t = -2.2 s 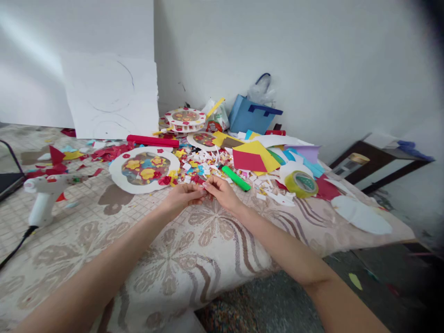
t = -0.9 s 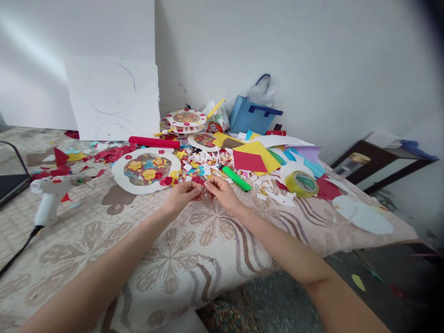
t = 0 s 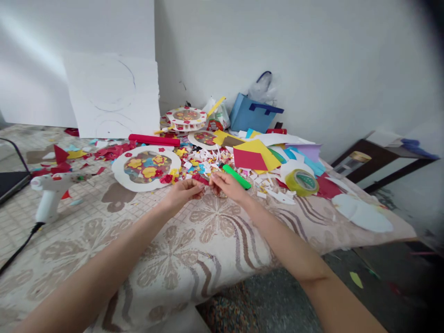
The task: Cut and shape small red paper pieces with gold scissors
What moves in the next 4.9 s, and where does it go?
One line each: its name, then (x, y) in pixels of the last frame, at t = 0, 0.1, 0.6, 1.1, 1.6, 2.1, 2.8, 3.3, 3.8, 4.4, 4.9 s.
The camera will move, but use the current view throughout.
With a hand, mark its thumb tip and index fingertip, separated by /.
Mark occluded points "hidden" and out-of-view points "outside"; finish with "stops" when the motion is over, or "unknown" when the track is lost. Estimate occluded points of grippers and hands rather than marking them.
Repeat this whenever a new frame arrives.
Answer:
gold scissors: (215, 186) (215, 186) (217, 185) (220, 180) (214, 178) (214, 177) (205, 187) stops
small red paper piece: (202, 185) (199, 183) (198, 182) (198, 182) (203, 181) (204, 184) (195, 178) stops
left hand: (206, 186)/(202, 190) (203, 183)/(199, 187) (201, 182)/(199, 185) (201, 181)/(199, 184) (204, 184)/(203, 188) (206, 186)/(204, 189) (195, 174)/(194, 177) stops
right hand: (212, 176)/(213, 186) (215, 177)/(221, 183) (220, 183)/(220, 184) (218, 181)/(218, 181) (206, 183)/(210, 184) (205, 182)/(209, 186) (201, 189)/(209, 198) (199, 191)/(211, 198) stops

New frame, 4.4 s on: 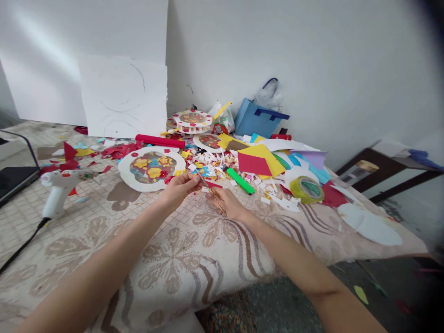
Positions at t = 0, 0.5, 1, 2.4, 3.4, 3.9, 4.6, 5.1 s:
left hand: (201, 178)/(199, 181) (200, 180)/(198, 183) (196, 184)/(197, 185) (195, 185)/(194, 186) stops
right hand: (203, 195)/(215, 203) (203, 197)/(217, 204) (207, 194)/(216, 207) (206, 201)/(219, 204) (212, 201)/(224, 205) stops

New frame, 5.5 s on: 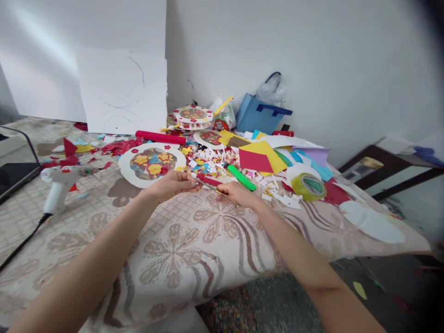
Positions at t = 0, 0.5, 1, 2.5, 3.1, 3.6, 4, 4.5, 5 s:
gold scissors: (212, 189) (212, 189) (213, 189) (217, 179) (221, 175) (216, 189) stops
right hand: (211, 199)/(226, 197) (212, 200)/(226, 200) (211, 199)/(226, 199) (208, 190)/(210, 188) (216, 179)/(219, 186) (219, 194)/(225, 204) (218, 197)/(226, 206) stops

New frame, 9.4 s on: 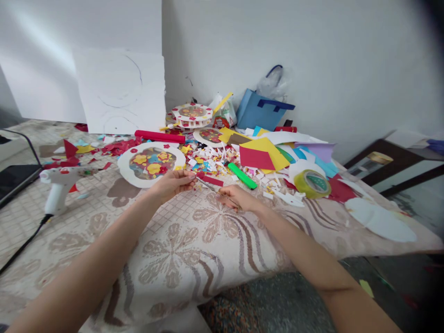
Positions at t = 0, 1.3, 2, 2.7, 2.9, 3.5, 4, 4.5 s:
gold scissors: (214, 190) (214, 190) (214, 188) (214, 189) (214, 189) (215, 191) (216, 190) (225, 181)
right hand: (214, 198)/(226, 205) (211, 198)/(226, 203) (213, 199)/(227, 202) (214, 199)/(226, 204) (214, 198)/(227, 204) (215, 199)/(228, 204) (212, 200)/(226, 203) (221, 190)/(230, 188)

